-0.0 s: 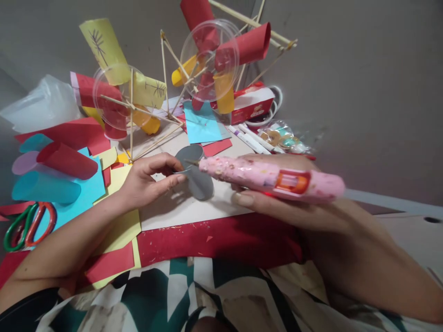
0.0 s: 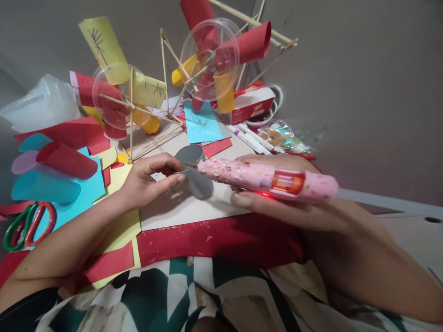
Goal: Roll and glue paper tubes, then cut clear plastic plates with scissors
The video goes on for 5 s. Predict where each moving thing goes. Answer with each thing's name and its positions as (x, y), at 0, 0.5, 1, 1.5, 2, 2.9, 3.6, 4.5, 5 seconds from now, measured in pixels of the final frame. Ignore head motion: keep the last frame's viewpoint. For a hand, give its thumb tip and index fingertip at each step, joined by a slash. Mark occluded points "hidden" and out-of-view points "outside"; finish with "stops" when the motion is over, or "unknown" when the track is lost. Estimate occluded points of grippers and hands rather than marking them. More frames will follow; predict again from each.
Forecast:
grey paper tube: (196, 172) (193, 167) (194, 168) (196, 173) (197, 185) (201, 214) (199, 213) (205, 193) (215, 176)
pink hot glue gun: (263, 178) (261, 169) (255, 169) (256, 171) (289, 149) (245, 172) (240, 175) (269, 147) (277, 145)
left hand: (189, 179)/(181, 177) (187, 175)/(178, 174) (188, 180)/(180, 179) (189, 181)/(178, 180) (188, 181)/(177, 175) (205, 204)/(190, 200) (203, 202)/(197, 204) (186, 185)/(185, 165) unknown
right hand: (225, 201)/(203, 173) (231, 192)/(209, 170) (230, 191)/(205, 176) (232, 195)/(206, 180) (235, 170)/(228, 142) (207, 189)/(206, 180) (204, 193)/(209, 190) (218, 168)/(230, 166) (230, 156)/(251, 154)

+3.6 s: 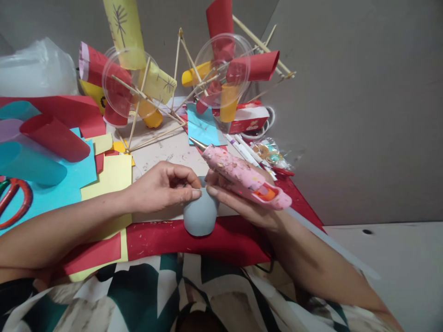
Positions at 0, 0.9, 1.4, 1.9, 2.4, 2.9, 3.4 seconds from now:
grey paper tube: (200, 207) (207, 190) (211, 177) (208, 161) (226, 154) (193, 166) (195, 168)
pink hot glue gun: (242, 176) (273, 154) (279, 154) (290, 152) (302, 149) (255, 163) (251, 167)
left hand: (206, 197)/(199, 198) (197, 177)/(197, 159) unknown
right hand: (206, 189)/(211, 187) (224, 167)/(233, 167) (234, 158)/(252, 159) unknown

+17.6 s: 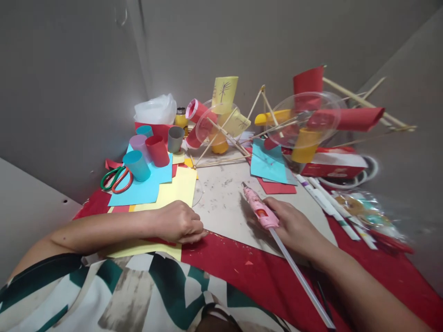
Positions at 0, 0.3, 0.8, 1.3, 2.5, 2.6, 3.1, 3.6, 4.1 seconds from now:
pink hot glue gun: (260, 208) (261, 211) (260, 212) (269, 200) (357, 233) (356, 231) stops
left hand: (206, 234)/(188, 236) (195, 224)/(185, 229) (171, 195)/(173, 197) (177, 196)/(177, 199) (178, 199)/(177, 201) (178, 199)/(178, 200) (182, 221)/(194, 210) (180, 212)/(188, 204) (179, 214)/(189, 203)
right hand: (255, 216)/(261, 215) (258, 217)/(263, 217) (261, 220)/(262, 216) (261, 210)/(264, 207) (350, 233)/(351, 241) (353, 239)/(358, 247) (213, 198)/(219, 180) (191, 266)/(183, 231) (200, 192)/(204, 195)

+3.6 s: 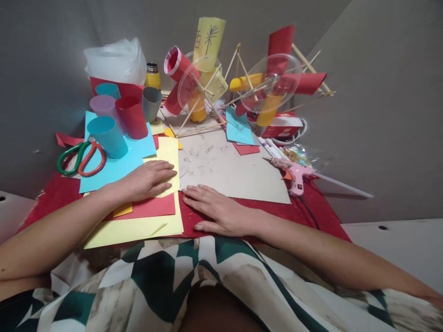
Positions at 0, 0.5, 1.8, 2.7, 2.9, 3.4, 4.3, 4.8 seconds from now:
clear round plastic plate: (175, 163) (175, 163) (199, 164) (202, 158) (190, 163) (203, 160) (202, 156) (200, 156)
left hand: (172, 184)/(177, 175) (172, 186)/(178, 174) (175, 195)/(183, 177) (180, 166)/(181, 152) (188, 165)/(191, 159) (204, 155)/(201, 148) (201, 156)/(197, 152) (201, 154)/(198, 150)
right hand: (194, 229)/(179, 201) (187, 161)/(190, 164) (221, 162)/(220, 163) (231, 165)/(227, 153) (220, 167)/(216, 157) (214, 159)/(207, 157) (212, 161)/(205, 159) (212, 160)/(205, 160)

